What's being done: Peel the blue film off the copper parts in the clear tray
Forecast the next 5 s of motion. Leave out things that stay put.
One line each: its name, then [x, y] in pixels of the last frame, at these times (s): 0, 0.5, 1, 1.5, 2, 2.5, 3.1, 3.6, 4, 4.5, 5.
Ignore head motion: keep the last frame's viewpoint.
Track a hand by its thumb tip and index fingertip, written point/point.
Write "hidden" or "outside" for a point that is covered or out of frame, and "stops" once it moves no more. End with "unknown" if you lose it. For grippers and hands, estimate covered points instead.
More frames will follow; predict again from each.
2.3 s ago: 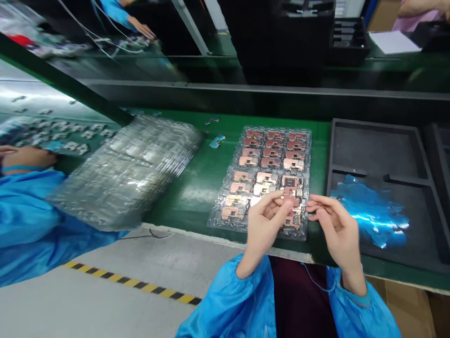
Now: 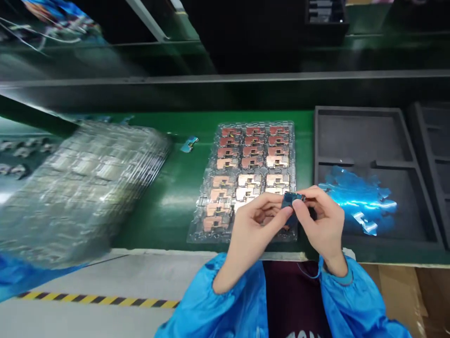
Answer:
copper part: [292, 201] [305, 220] [293, 217] [293, 221] [281, 212] [277, 207] [283, 212] [292, 211] [289, 210] [284, 200] [219, 154]
blue film piece: hidden hidden hidden [292, 223] [284, 219] [357, 192] hidden hidden hidden hidden hidden
left hand: [293, 209]/[290, 206] [303, 217]/[298, 215] [291, 213]/[292, 207] [288, 215]/[288, 211] [279, 198]/[284, 195] [275, 196]/[274, 196] [290, 202]/[282, 208] [298, 210]/[289, 210] [296, 212]/[285, 200] [287, 206]/[281, 200] [216, 149]/[223, 149]
right hand: [291, 200]/[289, 198] [308, 199]/[300, 211] [303, 208]/[295, 199] [303, 216]/[293, 218] [298, 238]/[292, 244] [355, 193]/[356, 183] [292, 214]/[290, 212] [293, 206]/[294, 206] [294, 209]/[294, 203] [290, 212]/[289, 207] [330, 199]/[327, 187]

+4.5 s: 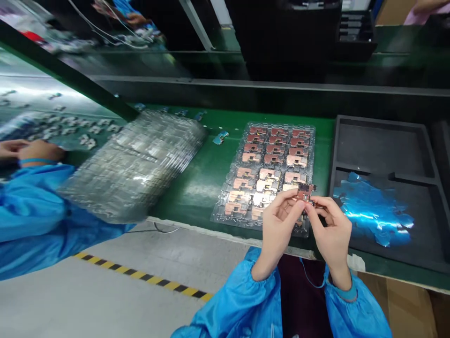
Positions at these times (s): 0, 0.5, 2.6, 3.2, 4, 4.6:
copper part: [304, 194] [248, 150] [250, 157] stops
copper part: hidden hidden [243, 114] [298, 206] [300, 217] [299, 218]
left hand: [305, 201]/[299, 196] [245, 145]/[251, 147] [245, 120]/[245, 120] [298, 208]/[299, 206] [297, 211]/[303, 212] [295, 212]/[299, 208]
right hand: [306, 209]/[305, 204] [345, 204]/[342, 193] [336, 207]/[333, 201] [310, 205]/[303, 197] [308, 204]/[306, 212] [309, 212]/[303, 209]

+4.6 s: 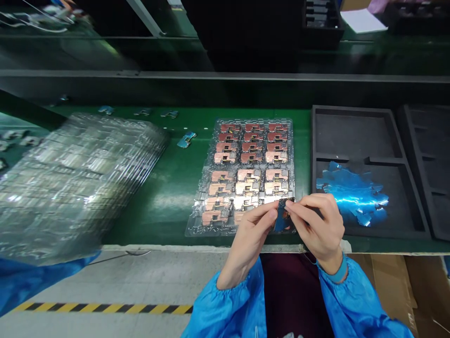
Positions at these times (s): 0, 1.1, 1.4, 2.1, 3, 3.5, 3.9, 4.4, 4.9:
copper part: [283, 215] [275, 196] [278, 204] [280, 204] [222, 178] stops
copper part: [169, 115] [169, 115] [169, 115] [169, 115] [169, 115] [169, 115] [169, 115] [169, 115] [207, 108]
blue film piece: [281, 218] [360, 206] [348, 197] hidden hidden hidden hidden hidden hidden
left hand: [279, 209]/[284, 203] [270, 191]/[270, 192] [283, 196]/[276, 199] [278, 196]/[274, 200] [214, 176]/[220, 170] [226, 195]/[233, 180] [229, 194]/[232, 176] [206, 156]/[215, 153] [208, 112]/[214, 108]
right hand: [293, 207]/[285, 205] [353, 198]/[356, 190] [338, 192]/[339, 177] [284, 210]/[288, 206] [318, 197]/[315, 191] [319, 200]/[316, 197] [319, 201]/[315, 196] [319, 201]/[316, 199] [319, 202]/[315, 200]

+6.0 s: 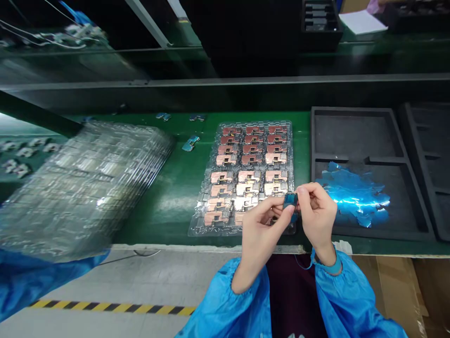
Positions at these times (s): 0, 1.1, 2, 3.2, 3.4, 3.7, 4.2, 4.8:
copper part: [292, 203] [278, 192] [277, 199] [282, 196] [277, 193] [274, 195] [217, 194] [217, 196]
blue film piece: [290, 200] [278, 207] hidden hidden hidden hidden hidden hidden
left hand: [294, 205]/[291, 204] [275, 192]/[282, 194] [282, 191]/[280, 200] [291, 203]/[285, 189] [286, 199]/[281, 186] [273, 194]/[276, 194] [213, 186]/[217, 189] [216, 197]/[225, 188]
right hand: [298, 189]/[294, 198] [289, 218]/[280, 219] [324, 197]/[323, 180] [287, 202]/[288, 189] [286, 204]/[288, 186] [284, 208]/[282, 192] [319, 196]/[317, 183] [317, 198]/[312, 190]

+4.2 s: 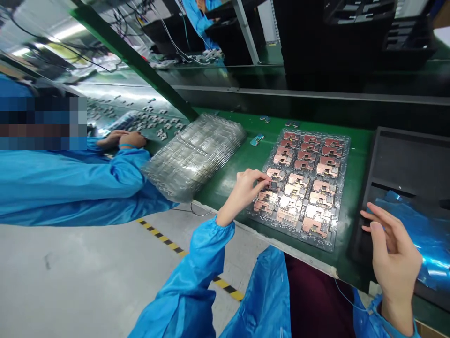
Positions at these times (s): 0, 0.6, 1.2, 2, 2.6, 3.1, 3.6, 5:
copper part: [292, 125] [292, 125] [292, 125] [308, 122] [398, 162] [405, 229] [425, 256] [366, 218]
blue film piece: hidden hidden hidden hidden hidden [350, 218] [358, 239] [345, 234]
left hand: [268, 180]/[270, 183] [268, 190]/[276, 184] [268, 189]/[276, 189] [303, 125]/[309, 119] [349, 184]/[339, 184] [354, 228]/[347, 215] [362, 232]/[352, 231] [334, 198]/[336, 197]
right hand: [372, 224]/[371, 208] [369, 224]/[363, 214] [366, 223]/[360, 215] [364, 227]/[357, 219] [364, 212]/[370, 190] [370, 209]/[356, 208] [369, 211]/[352, 217] [354, 264]/[354, 268]

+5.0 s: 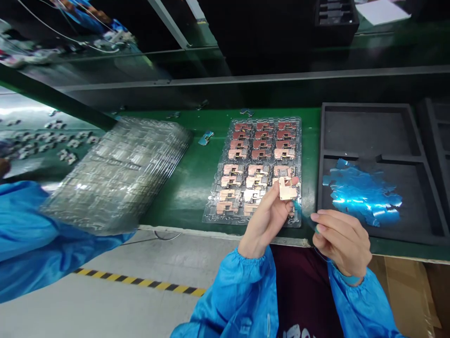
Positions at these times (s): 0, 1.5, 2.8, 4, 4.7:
copper part: [288, 188] [311, 202] [289, 191] [215, 197] [216, 204]
left hand: [287, 178]/[291, 176] [314, 201]/[316, 202] [295, 194]/[300, 195] [214, 192]/[219, 189] [235, 218]/[231, 198]
right hand: [312, 232]/[308, 235] [316, 192]/[311, 198] [297, 201]/[297, 188] [308, 198]/[300, 190] [305, 200]/[300, 195]

